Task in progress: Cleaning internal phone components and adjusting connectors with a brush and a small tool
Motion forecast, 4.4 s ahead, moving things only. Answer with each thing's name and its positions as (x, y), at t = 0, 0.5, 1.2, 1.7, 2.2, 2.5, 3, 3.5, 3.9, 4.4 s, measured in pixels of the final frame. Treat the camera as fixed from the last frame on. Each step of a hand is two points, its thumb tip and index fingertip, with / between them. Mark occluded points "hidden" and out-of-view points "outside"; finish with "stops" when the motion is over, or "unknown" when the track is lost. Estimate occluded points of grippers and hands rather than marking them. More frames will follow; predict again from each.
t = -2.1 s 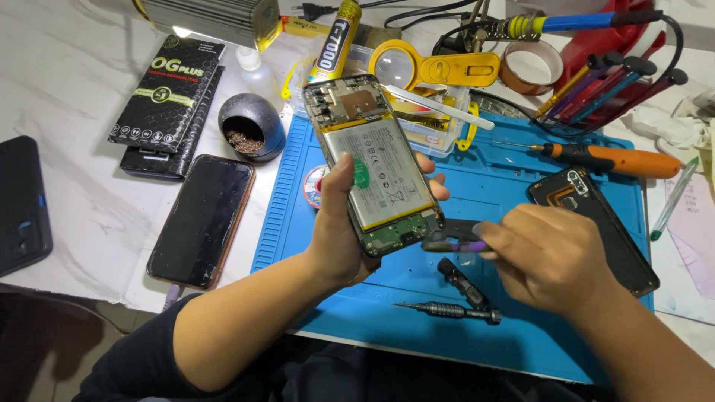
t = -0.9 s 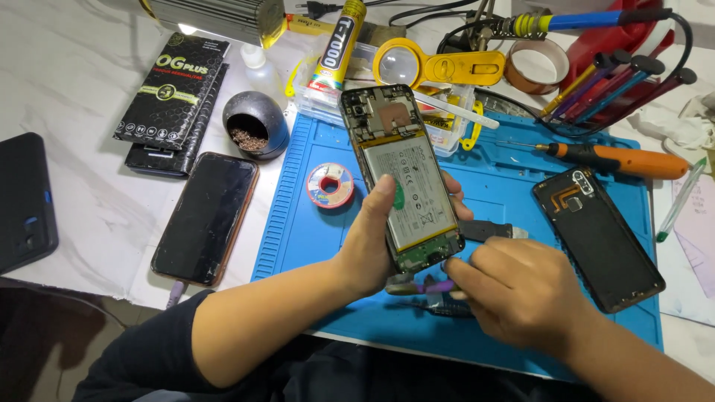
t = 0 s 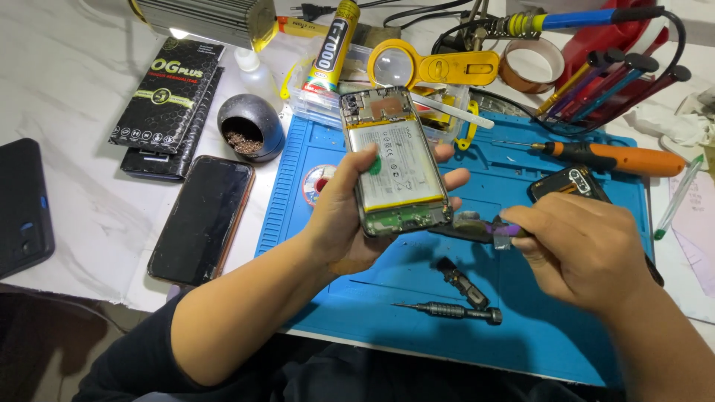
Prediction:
opened smartphone with exposed battery: (394, 161) (408, 175) (429, 200) (450, 227) (443, 204) (432, 216) (453, 187) (461, 212) (463, 206) (469, 194)
purple-handled toothbrush: (500, 229) (479, 278) (473, 275) (533, 208) (558, 168) (525, 169) (529, 196) (517, 215) (515, 199) (504, 221)
left hand: (380, 152)/(425, 132) (426, 186)/(408, 152) (441, 216)/(433, 171) (451, 263)/(454, 187) (441, 226)/(451, 154) (405, 175)/(468, 200) (409, 225)/(457, 156) (431, 263)/(473, 183) (436, 246)/(470, 169) (439, 242)/(469, 164)
right hand: (519, 236)/(506, 220) (492, 285)/(501, 268) (490, 274)/(497, 273) (546, 219)/(542, 233) (565, 179)/(576, 219) (534, 188)/(532, 187) (536, 231)/(540, 183) (529, 252)/(529, 206) (526, 241)/(523, 200) (532, 243)/(520, 211)

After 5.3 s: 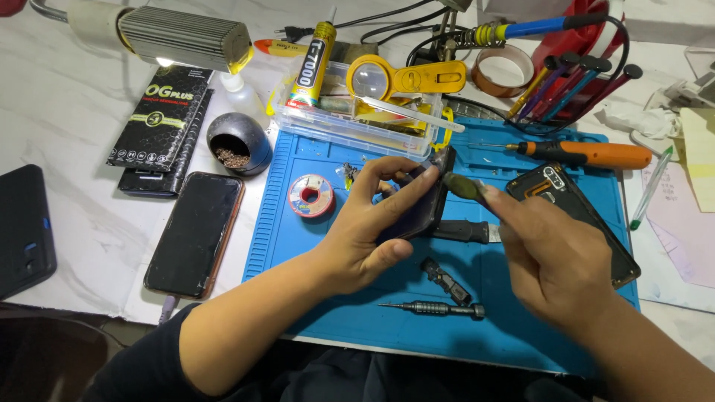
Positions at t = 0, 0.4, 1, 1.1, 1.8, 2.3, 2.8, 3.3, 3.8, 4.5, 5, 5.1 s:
opened smartphone with exposed battery: (426, 203) (426, 200) (407, 181) (404, 183) (397, 201) (388, 193) (379, 190) (395, 203) (404, 215) (396, 216) (403, 229) (404, 230)
purple-handled toothbrush: (484, 195) (475, 210) (492, 196) (478, 198) (423, 225) (401, 243) (400, 291) (401, 264) (407, 260) (412, 287) (424, 258) (433, 240)
left hand: (402, 247)/(430, 173) (400, 244)/(429, 170) (375, 199)/(408, 143) (375, 192)/(409, 141) (334, 183)/(412, 138) (326, 164)/(400, 140) (338, 154)/(408, 159) (336, 157)/(430, 181) (344, 165)/(444, 195) (380, 189)/(431, 184) (392, 193)/(434, 200) (390, 197)/(428, 197)
right hand: (506, 228)/(489, 198) (499, 235)/(484, 206) (509, 231)/(502, 205) (500, 228)/(490, 198) (463, 252)/(424, 230) (441, 271)/(398, 252) (437, 295)/(383, 290) (434, 271)/(391, 252) (437, 263)/(395, 254) (438, 291)/(393, 289) (449, 276)/(413, 259) (461, 264)/(425, 241)

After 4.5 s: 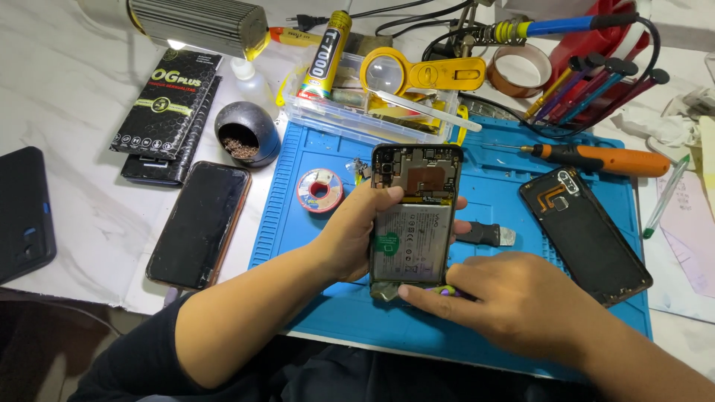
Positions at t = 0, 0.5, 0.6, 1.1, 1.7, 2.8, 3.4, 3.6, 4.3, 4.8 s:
opened smartphone with exposed battery: (414, 218) (423, 232) (422, 233) (407, 226) (407, 227) (360, 181) (355, 179) (354, 177) (366, 181) (372, 190)
purple-handled toothbrush: (427, 291) (443, 262) (453, 245) (453, 215) (462, 209) (456, 247) (463, 228) (425, 260) (442, 262) (444, 273)
left hand: (400, 189)/(451, 186) (414, 194)/(456, 203) (411, 198)/(448, 200) (362, 167)/(429, 174) (357, 161)/(445, 180) (293, 136)/(381, 131) (286, 137)/(370, 119) (284, 138)/(366, 116) (294, 133)/(372, 121) (306, 140)/(396, 164)
right hand: (454, 297)/(408, 293) (467, 283)/(432, 264) (480, 270)/(446, 245) (491, 239)/(457, 211) (504, 229)/(466, 205) (479, 260)/(470, 243) (482, 238)/(476, 236) (450, 261)/(440, 259) (463, 263)/(454, 249) (465, 265)/(455, 260)

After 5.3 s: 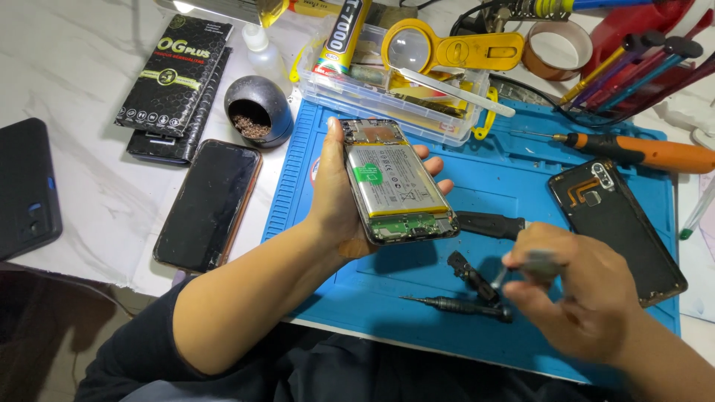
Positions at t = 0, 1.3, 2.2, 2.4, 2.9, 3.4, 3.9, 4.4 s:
opened smartphone with exposed battery: (394, 179) (508, 176) (496, 175) (497, 178) (507, 171) (509, 166) (442, 154) (436, 150)
purple-handled toothbrush: (530, 266) (577, 175) (565, 172) (565, 174) (579, 165) (577, 160) (581, 159) (582, 162)
left hand: (330, 118)/(420, 147) outside/(539, 307) unknown
right hand: (511, 288)/(503, 264) (541, 205)/(523, 205) (532, 213)/(505, 187) (535, 216)/(505, 190) (544, 211)/(518, 189) (535, 193)/(516, 190) (538, 203)/(527, 196) (513, 223)/(539, 208)

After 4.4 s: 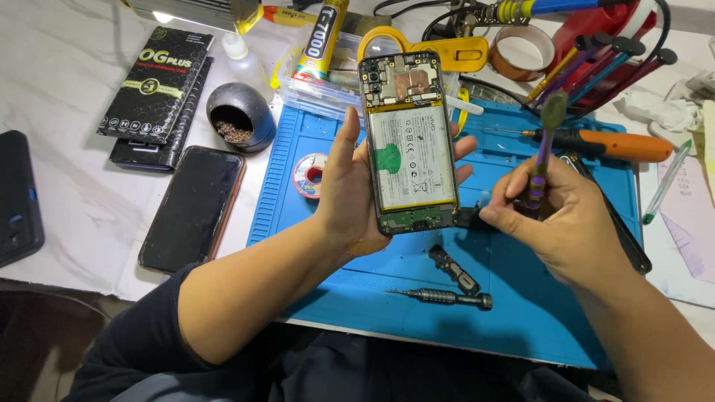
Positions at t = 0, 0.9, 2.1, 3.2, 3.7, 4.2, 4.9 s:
opened smartphone with exposed battery: (409, 144) (386, 130) (379, 119) (384, 122) (382, 116) (387, 123) (370, 117)
purple-handled toothbrush: (544, 151) (448, 237) (448, 224) (446, 224) (444, 222) (436, 228) (461, 209)
left hand: (354, 108)/(446, 110) (331, 100)/(423, 100) (333, 95)/(424, 96) (343, 98)/(427, 97) (343, 95)/(415, 83) (348, 98)/(421, 91) (329, 89)/(408, 92)
right hand: (486, 211)/(509, 196) (462, 248)/(466, 237) (462, 233)/(463, 233) (459, 234)/(458, 231) (460, 231)/(460, 231) (452, 237)/(455, 236) (473, 217)/(472, 219)

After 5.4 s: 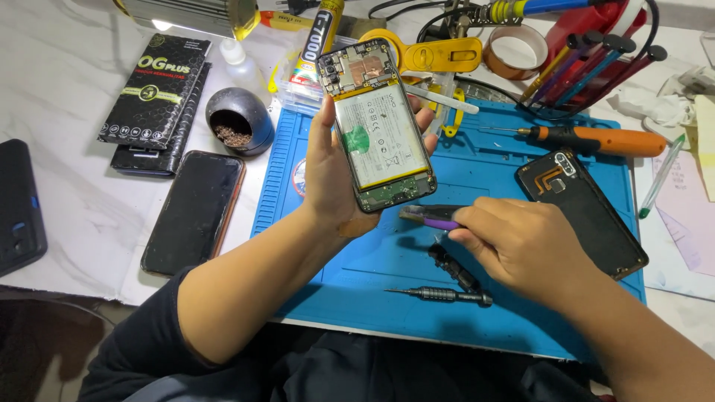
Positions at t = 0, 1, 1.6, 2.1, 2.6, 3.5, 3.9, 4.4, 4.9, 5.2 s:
opened smartphone with exposed battery: (377, 125) (377, 112) (380, 134) (380, 131) (384, 134) (376, 120) (372, 108) stops
purple-handled toothbrush: (442, 223) (450, 221) (475, 207) (436, 221) (439, 218) (434, 224) (437, 221) (438, 224) (488, 188) (484, 186)
left hand: (332, 97)/(408, 94) (332, 95)/(418, 81) (334, 101)/(411, 100) (332, 97)/(410, 96) (348, 115)/(410, 105) (329, 94)/(405, 82) (321, 90)/(406, 73) (326, 90)/(414, 82) (320, 92)/(406, 73) (322, 96)/(421, 92)
right hand: (456, 235)/(460, 229) (463, 228)/(459, 235) (488, 219)/(479, 218) (447, 224)/(453, 214) (447, 226)/(452, 211) (446, 239)/(442, 221) (453, 235)/(442, 219) (452, 238)/(440, 224) (504, 199)/(482, 189) (499, 196)/(479, 186)

